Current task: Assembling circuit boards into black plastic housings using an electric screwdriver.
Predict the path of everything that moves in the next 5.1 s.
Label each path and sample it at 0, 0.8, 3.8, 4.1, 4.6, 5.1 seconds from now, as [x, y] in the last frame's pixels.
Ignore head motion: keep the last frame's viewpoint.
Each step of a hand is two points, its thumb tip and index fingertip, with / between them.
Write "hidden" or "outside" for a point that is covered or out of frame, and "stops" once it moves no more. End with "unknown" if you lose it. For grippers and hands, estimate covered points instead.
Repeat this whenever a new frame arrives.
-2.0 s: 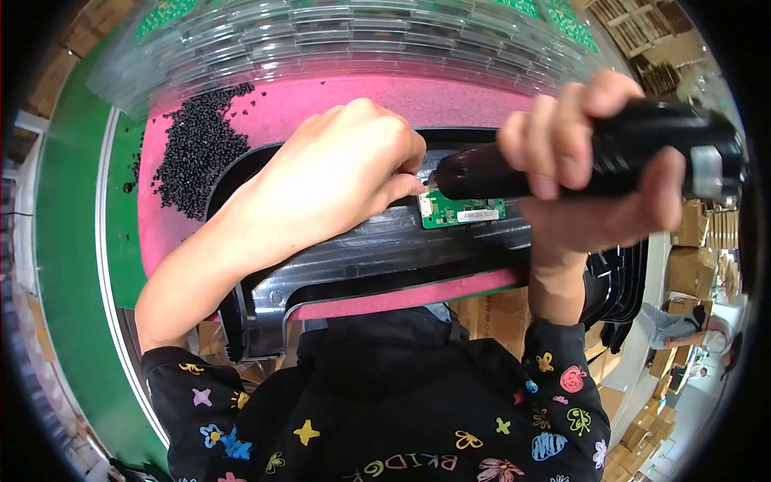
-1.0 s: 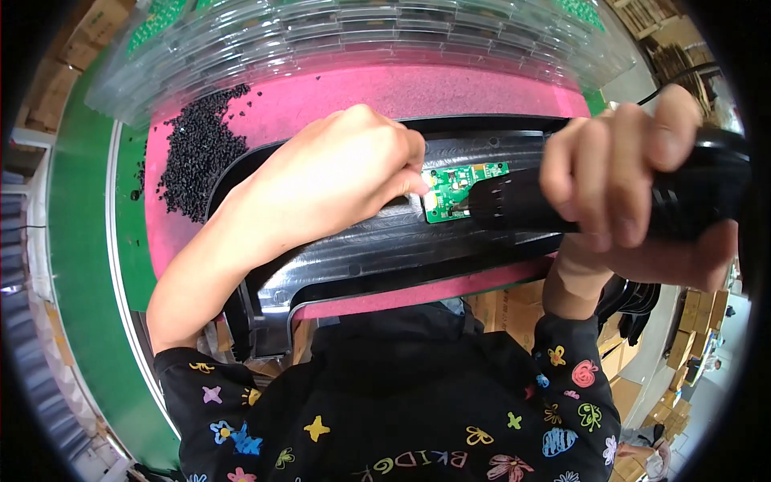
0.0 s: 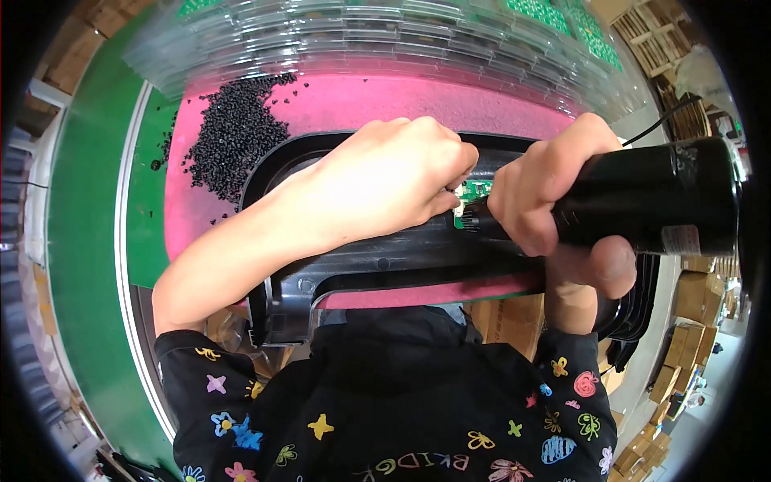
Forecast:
black electric screwdriver: [608, 202] [627, 232] [645, 203] [640, 223] [638, 204] [586, 124]
black plastic housing: [416, 241] [416, 241] [416, 241] [416, 241] [416, 241] [424, 219]
left hand: [447, 193]/[447, 169] [487, 237]/[494, 191] unknown
right hand: [612, 268]/[553, 168] [723, 294]/[702, 211] [676, 235]/[647, 180] [671, 253]/[641, 199] [664, 241]/[625, 186] [642, 148]/[626, 128]

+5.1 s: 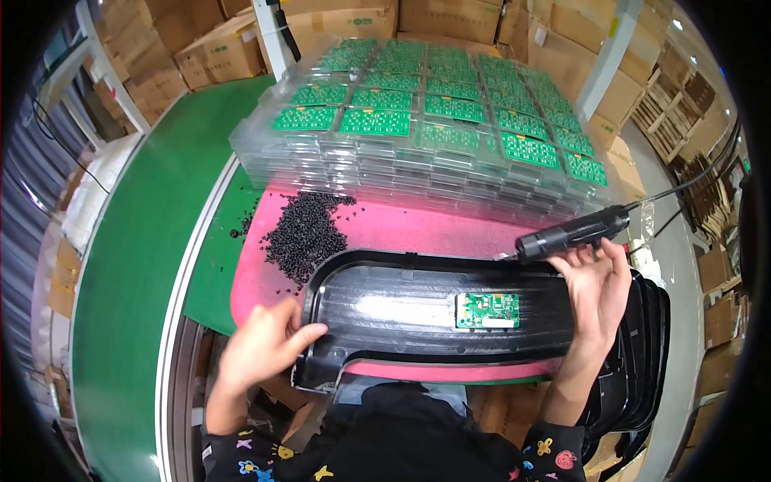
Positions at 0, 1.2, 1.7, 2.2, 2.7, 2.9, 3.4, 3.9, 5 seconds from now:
black electric screwdriver: [571, 234] [536, 226] stops
black plastic housing: [434, 311] [114, 214] hidden hidden hidden hidden [123, 358] stops
green circuit board: [487, 311] [111, 205] hidden hidden hidden hidden [123, 363] stops
black plastic housing: hidden [634, 346] [634, 346] [607, 355] [609, 351] [634, 331] [566, 311] [480, 311] [444, 322]
green circuit board: [530, 151] [530, 151] [530, 151] [530, 151] [530, 151] [530, 151] [530, 151] [531, 147] [519, 275]
left hand: [321, 326]/[292, 331] [150, 371]/[153, 325] [126, 304]/[141, 275] [136, 283]/[156, 224] [324, 260]/[314, 236] [311, 262]/[306, 244] [407, 266]/[422, 230] [409, 249]/[399, 235] [465, 301]/[489, 249]

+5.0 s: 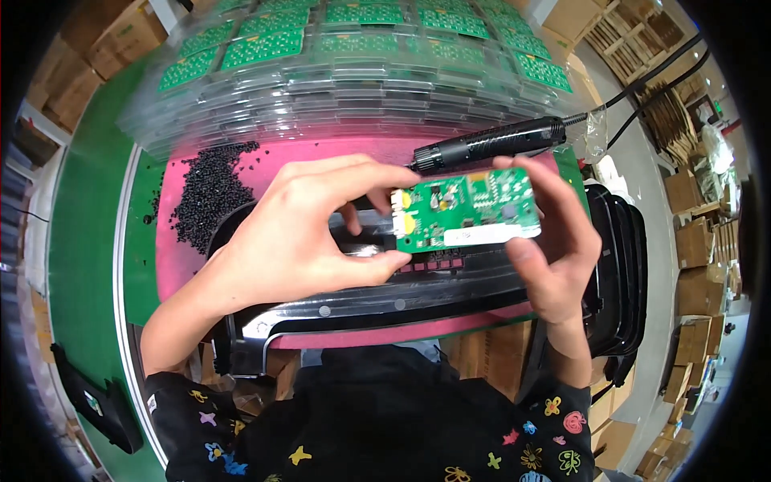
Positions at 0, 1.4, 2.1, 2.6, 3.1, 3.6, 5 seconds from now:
black electric screwdriver: [487, 146] [487, 146] [474, 120] [492, 105] [554, 190] [540, 210] [562, 171]
green circuit board: [465, 210] [427, 244] [421, 244] [421, 244] [421, 244] [421, 244] [433, 242]
left hand: [395, 255]/[416, 180] [396, 247]/[387, 196] [257, 168]/[266, 148] [249, 169]/[253, 155] [397, 215]/[407, 207] [402, 236]/[397, 216] [382, 269]/[383, 252]
right hand: [501, 245]/[519, 160] [540, 202]/[568, 156] [537, 99]/[596, 64] [554, 73]/[506, 36] [660, 197]/[603, 92] [659, 282]/[646, 201] [574, 158]/[555, 134]

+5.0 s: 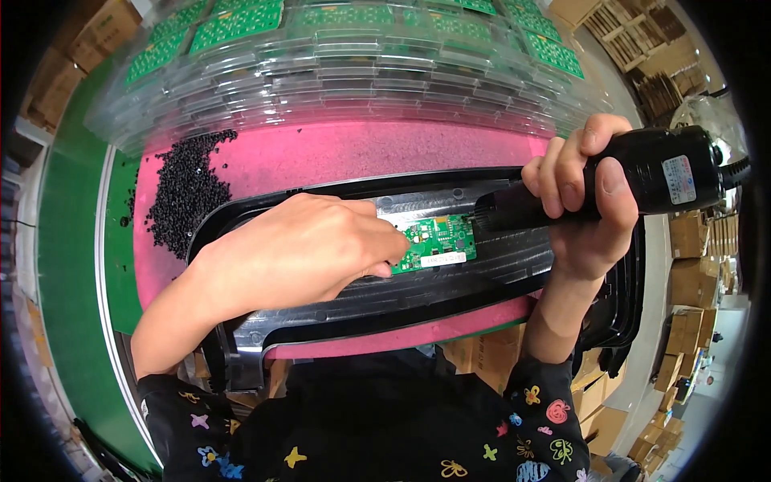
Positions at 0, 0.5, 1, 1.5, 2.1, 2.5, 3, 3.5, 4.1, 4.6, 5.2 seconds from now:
black electric screwdriver: [596, 183] [581, 152] [583, 229] [579, 248] [523, 219] [463, 151] [476, 136] [553, 249] [491, 276] [400, 324] [504, 300]
left hand: [377, 274]/[378, 254] [370, 264]/[378, 250] [399, 248]/[392, 235] [394, 264]/[390, 246] [374, 220]/[370, 208] [357, 218]/[358, 205] [375, 232]/[363, 218] [402, 244]/[388, 227] [394, 224]/[376, 207] [378, 235]/[369, 218] [371, 247]/[363, 236]
right hand: [610, 170]/[585, 134] [553, 137]/[538, 123] [690, 226]/[668, 175] [687, 255]/[669, 212] [568, 209]/[546, 146] [428, 161]/[428, 116] [414, 177]/[409, 127] [685, 261]/[667, 206] [531, 292]/[518, 209] [398, 348]/[436, 254] [615, 323]/[577, 225]

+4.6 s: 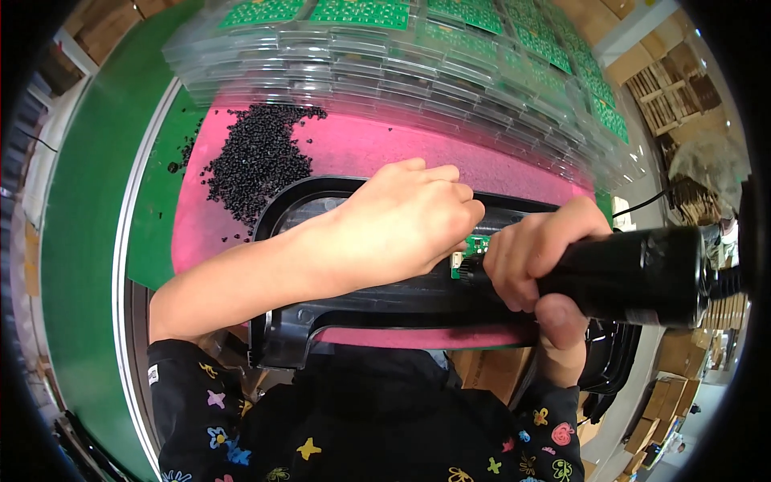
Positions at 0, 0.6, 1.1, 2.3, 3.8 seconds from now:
black electric screwdriver: [590, 272] [609, 278] [638, 276] [642, 246] [679, 262]
black plastic housing: [428, 280] [428, 280] [428, 280] [428, 280] [69, 237]
left hand: [453, 242]/[450, 224] [440, 252]/[436, 240] [483, 277]/[491, 233] [431, 204]/[435, 171] [64, 299]/[51, 273]
right hand: [545, 310]/[547, 255] [654, 310]/[632, 250] [697, 296]/[684, 257] [643, 252]/[627, 216] [600, 428]/[612, 442]

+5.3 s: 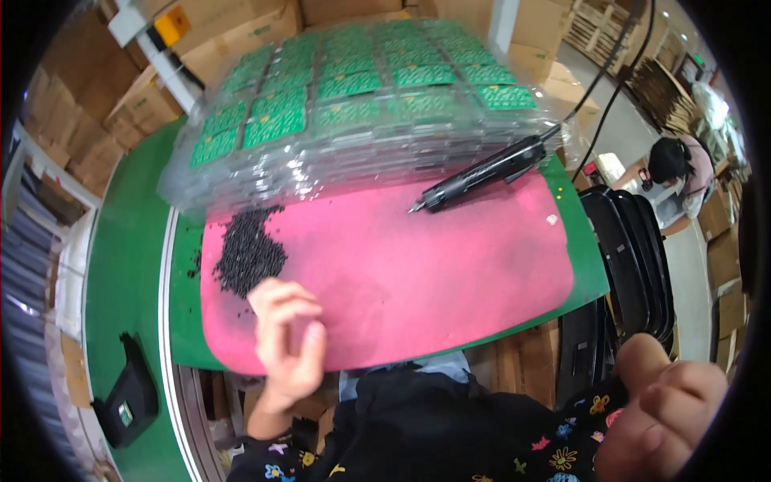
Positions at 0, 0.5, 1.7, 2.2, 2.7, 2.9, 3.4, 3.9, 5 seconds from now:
black plastic housing: [620, 265] [627, 249] [658, 193] [442, 285] [432, 277] [428, 278] [425, 289] stops
green circuit board: [506, 96] [506, 96] [506, 96] [506, 96] [505, 95] [498, 75] [452, 193] [453, 262] [449, 266]
left hand: [319, 327]/[313, 310] [329, 348]/[304, 321] [346, 344]/[331, 329] [287, 318]/[301, 278] [270, 306]/[269, 273] [267, 311]/[265, 277] [402, 266]/[390, 182] [413, 288]/[417, 243] [333, 222]/[324, 218]
right hand: [646, 447]/[642, 437] [633, 260]/[647, 248] [645, 281]/[651, 292] [537, 299]/[544, 269] [511, 106]/[484, 61] [504, 89]/[482, 41] [466, 236]/[473, 112] [492, 278]/[487, 235] [523, 238]/[528, 187]

